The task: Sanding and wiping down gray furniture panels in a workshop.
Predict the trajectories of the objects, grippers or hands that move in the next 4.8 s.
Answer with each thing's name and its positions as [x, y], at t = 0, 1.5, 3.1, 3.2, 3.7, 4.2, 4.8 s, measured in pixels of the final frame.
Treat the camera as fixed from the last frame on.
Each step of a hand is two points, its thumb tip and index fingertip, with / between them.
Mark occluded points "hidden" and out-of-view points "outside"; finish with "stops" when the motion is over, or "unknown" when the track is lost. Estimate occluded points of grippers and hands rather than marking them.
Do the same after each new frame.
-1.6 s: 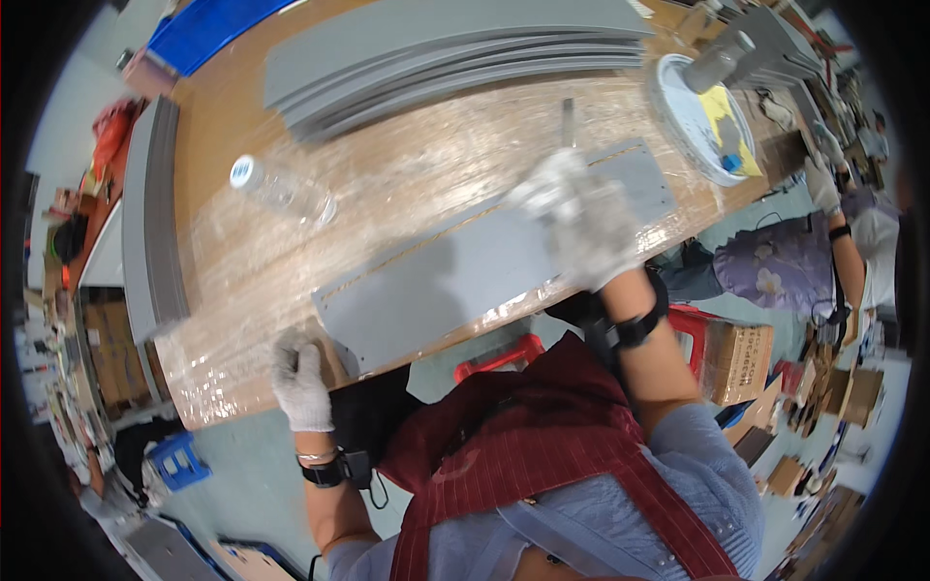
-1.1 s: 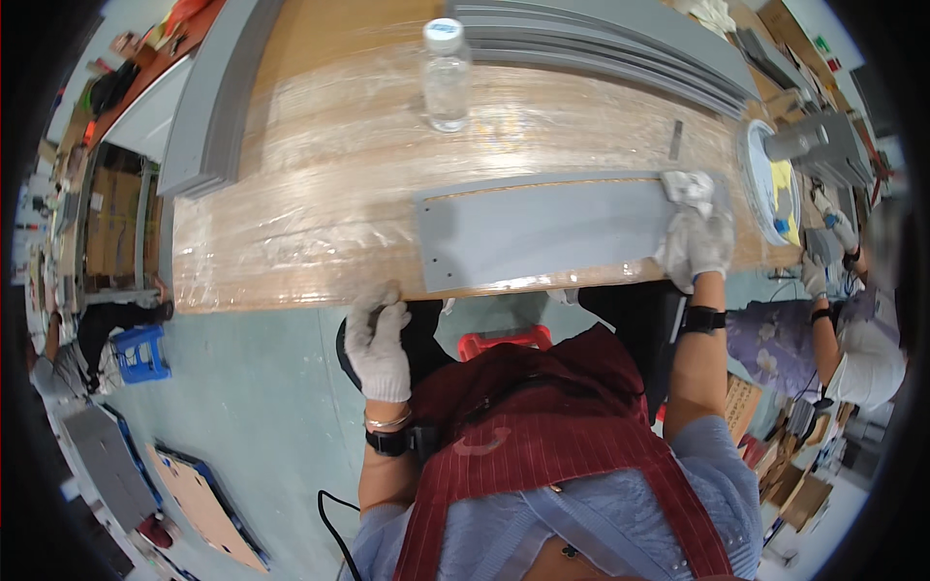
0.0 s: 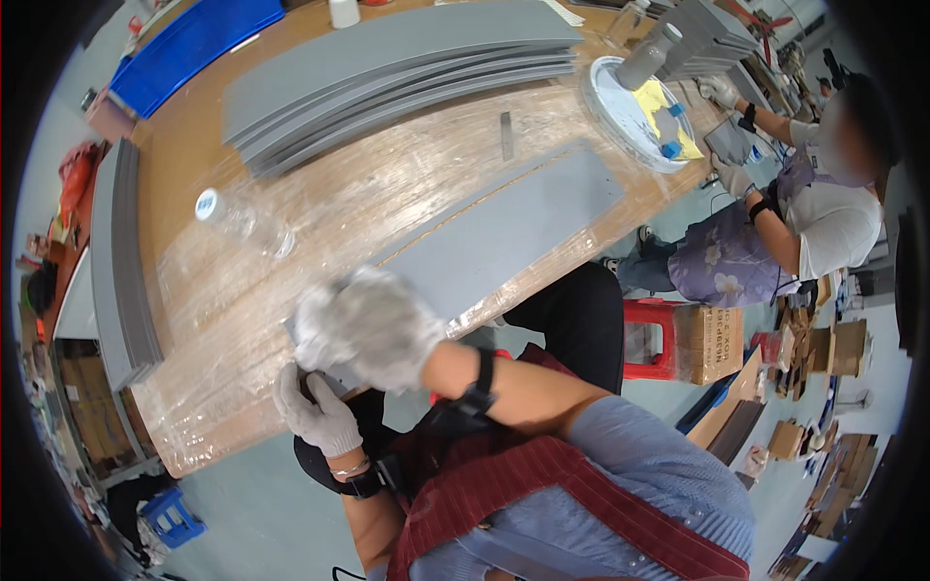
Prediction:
white wiping cloth: [346, 320] [415, 143] stops
white work glove with blue cuff: hidden [656, 263] [624, 294] [629, 301] [622, 297] [608, 296] [606, 297]
left hand: [309, 377]/[293, 361] outside/[753, 558] unknown
right hand: [363, 340]/[354, 327] [682, 231]/[680, 229] [664, 268]/[648, 230] [670, 277]/[653, 238] [657, 263]/[642, 258] [645, 264]/[626, 237] [636, 261]/[620, 247]

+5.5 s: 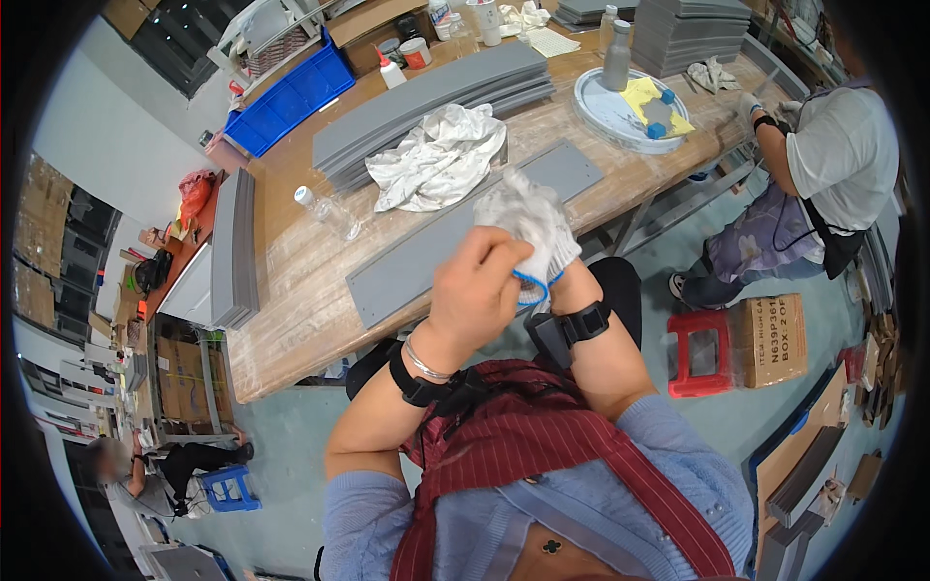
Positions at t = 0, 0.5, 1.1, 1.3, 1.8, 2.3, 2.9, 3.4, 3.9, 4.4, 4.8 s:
long gray furniture panel: [453, 247] [453, 247] [453, 247] [453, 247] [453, 247] [453, 247] [453, 247] [453, 247] [478, 230] [461, 240] [515, 192]
white wiping cloth: [436, 157] [436, 157] [436, 157] [436, 157] [436, 157] [436, 157] [433, 167] [446, 230] [607, 181] [578, 153] [436, 242]
white work glove with blue cuff: [526, 232] [489, 238] [462, 240] [457, 224] [474, 217] hidden hidden hidden hidden hidden hidden
left hand: [509, 269]/[527, 249] [480, 248]/[490, 240] [460, 236]/[470, 223] [489, 246]/[496, 213] [505, 210]/[501, 185] [454, 253]/[433, 214] [458, 304]/[454, 267] [397, 285]/[378, 255] [396, 306]/[376, 264] [352, 327]/[364, 297] [371, 290]/[361, 278]
right hand: [514, 193]/[503, 199] [504, 225]/[503, 232] [465, 296]/[472, 286] [479, 264]/[484, 268] [474, 268]/[486, 275] [494, 241]/[502, 249] [450, 179]/[455, 156] [469, 230]/[458, 208] [599, 175]/[614, 166] [588, 160]/[588, 134] [396, 256]/[399, 245]

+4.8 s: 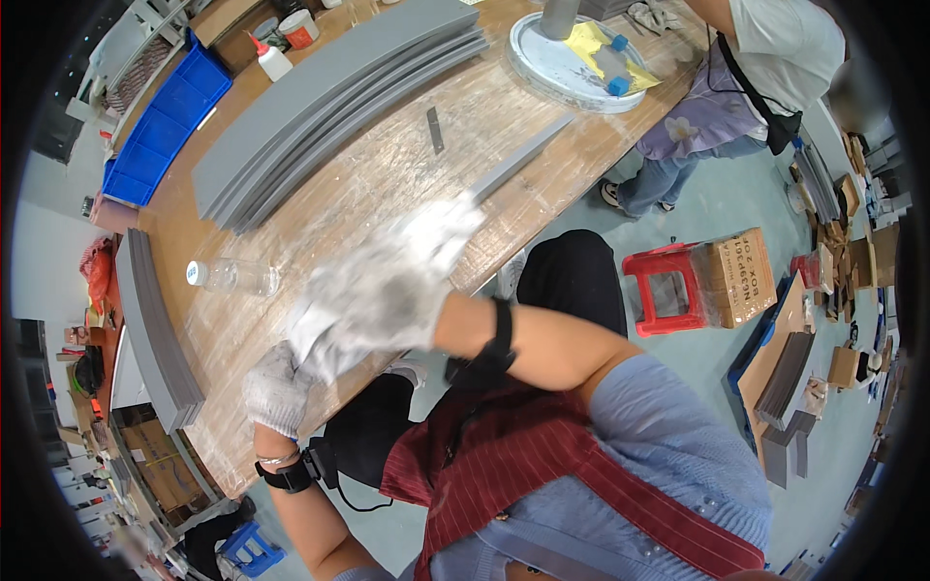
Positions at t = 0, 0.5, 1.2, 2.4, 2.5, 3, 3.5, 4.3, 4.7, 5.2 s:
long gray furniture panel: [472, 196] [385, 246] [390, 290] [421, 257] [427, 251] [422, 261] [421, 286] [438, 243] [429, 256] [377, 341]
white wiping cloth: [381, 279] [532, 83] [375, 284] [613, 128] [568, 83] [379, 143] stops
small blue sanding block: [618, 87] [618, 87] [618, 87] [618, 87] [618, 87] [618, 87] [623, 82] [615, 69] [598, 84] [351, 329]
left hand: [320, 359]/[302, 345] [284, 363]/[275, 355] [277, 389]/[311, 351] [300, 385]/[304, 369] [300, 385]/[304, 368] [290, 397]/[301, 387] [271, 437]/[293, 443] [305, 376]/[315, 373] [290, 389]/[306, 371] [271, 440]/[330, 364]
right hand: [339, 319]/[337, 299] [537, 57]/[522, 56] [343, 312]/[336, 298] [578, 103]/[573, 82] [535, 77]/[518, 41] [484, 113]/[483, 111] [618, 88]/[623, 79] [619, 74]/[620, 67] [614, 82]/[597, 65] [382, 344]/[319, 271]

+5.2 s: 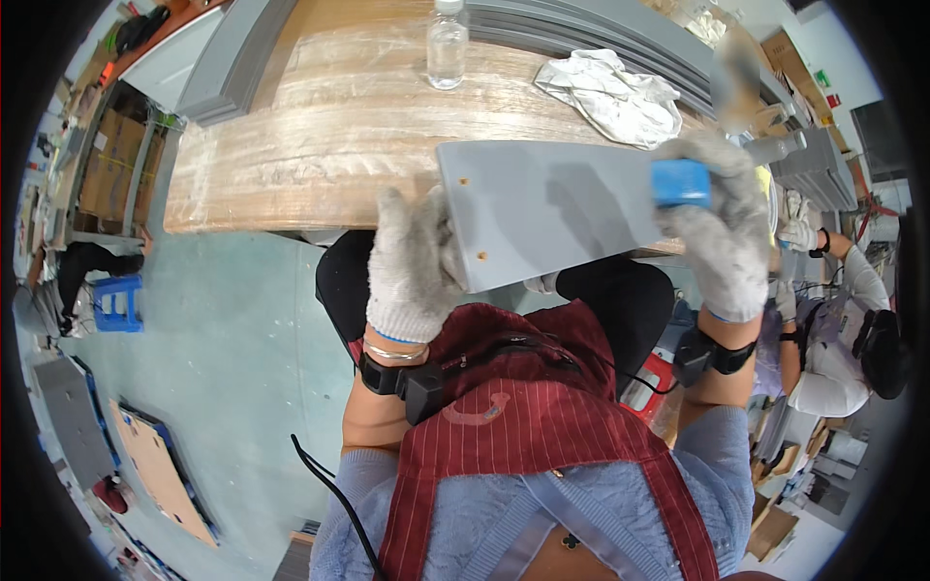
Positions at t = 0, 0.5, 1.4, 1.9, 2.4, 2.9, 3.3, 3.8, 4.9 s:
long gray furniture panel: [581, 206] [531, 231] [557, 204] [584, 214] [552, 264] [561, 240] [580, 220] [552, 209] [524, 179]
small blue sanding block: [679, 183] [458, 133] [547, 265] [493, 174] [478, 191] [512, 135] [671, 173] [651, 157] [720, 185]
left hand: [369, 187]/[466, 185] [397, 191]/[499, 180] [478, 202]/[493, 179] [515, 244]/[518, 198] [530, 264]/[533, 230] [521, 248]/[522, 212] [487, 246]/[478, 210] [398, 216]/[387, 187] [310, 169]/[292, 147]
right hand: [674, 213]/[683, 132] [481, 156]/[458, 108] [549, 287]/[536, 249] [508, 207]/[500, 134] [508, 195]/[465, 154] [508, 172]/[495, 104] [661, 179]/[677, 159] [635, 168]/[650, 140] [719, 186]/[716, 184]

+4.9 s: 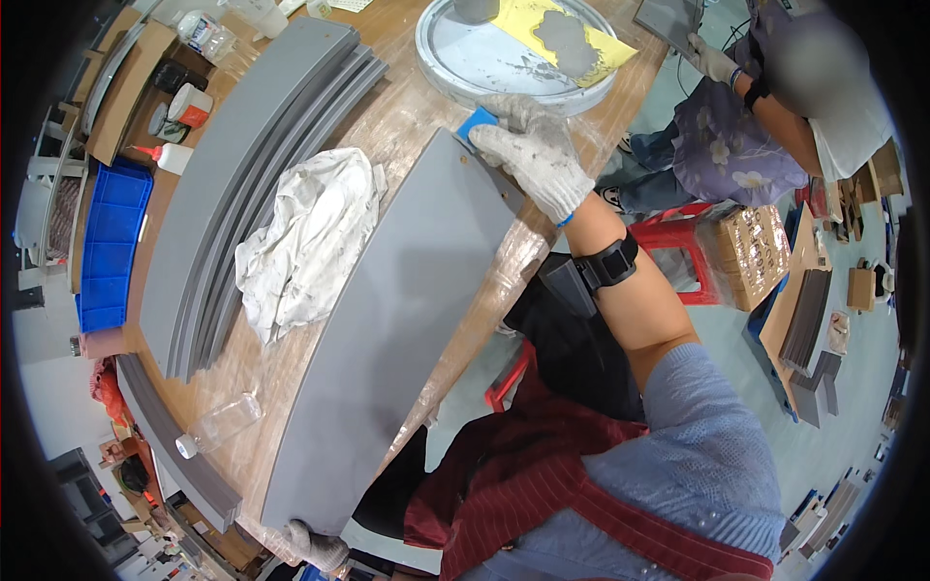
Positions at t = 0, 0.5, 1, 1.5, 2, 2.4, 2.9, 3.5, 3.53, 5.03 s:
long gray furniture panel: [385, 312] [387, 327] [385, 318] [387, 325] [398, 352] [391, 432] [386, 528] [388, 551] [391, 550] [320, 436]
small blue sanding block: [477, 128] [544, 172] [528, 153] [504, 234] [433, 467] [455, 417] outside outside outside [420, 448]
left hand: [290, 524]/[274, 506] [298, 501]/[307, 483] [312, 497]/[323, 484] [316, 499]/[323, 482] [322, 517]/[327, 496] [338, 533]/[342, 515] [348, 553]/[347, 524] [352, 561]/[350, 535] [354, 560]/[351, 534] [317, 551]/[286, 534]
right hand: [475, 137]/[480, 117] [541, 176]/[544, 156] [530, 162]/[540, 139] [501, 246]/[502, 207] [438, 462]/[416, 448] [455, 432]/[448, 397] outside outside outside [431, 457]/[391, 424]

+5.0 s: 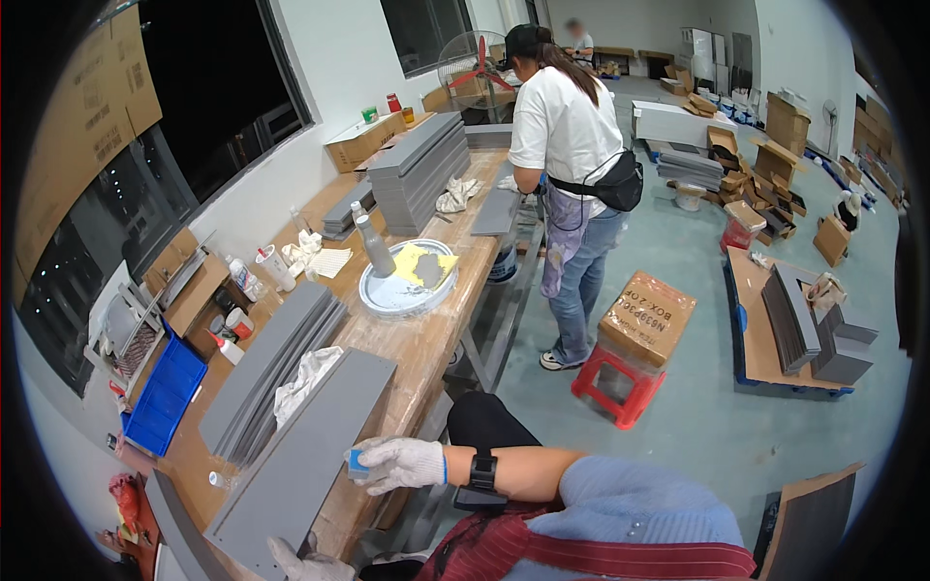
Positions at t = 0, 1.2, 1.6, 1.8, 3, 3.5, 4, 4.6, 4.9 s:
long gray furniture panel: [305, 450] [308, 507] [282, 526] [275, 528] [309, 529] [307, 532] [325, 525] [356, 513] [372, 494]
small blue sanding block: [357, 462] [308, 483] outside outside [246, 520] [258, 535] [284, 490] [296, 450] [352, 341]
left hand: [283, 541]/[266, 531] [322, 538]/[311, 537] [339, 530]/[315, 526] [336, 529]/[308, 529] [304, 561]/[298, 543] [311, 566]/[300, 550] outside outside outside
right hand: [358, 455]/[344, 453] [316, 501]/[291, 469] outside outside [254, 527]/[236, 510] [261, 543]/[249, 530] [291, 493]/[276, 479] [299, 450]/[289, 441] [351, 351]/[350, 335]

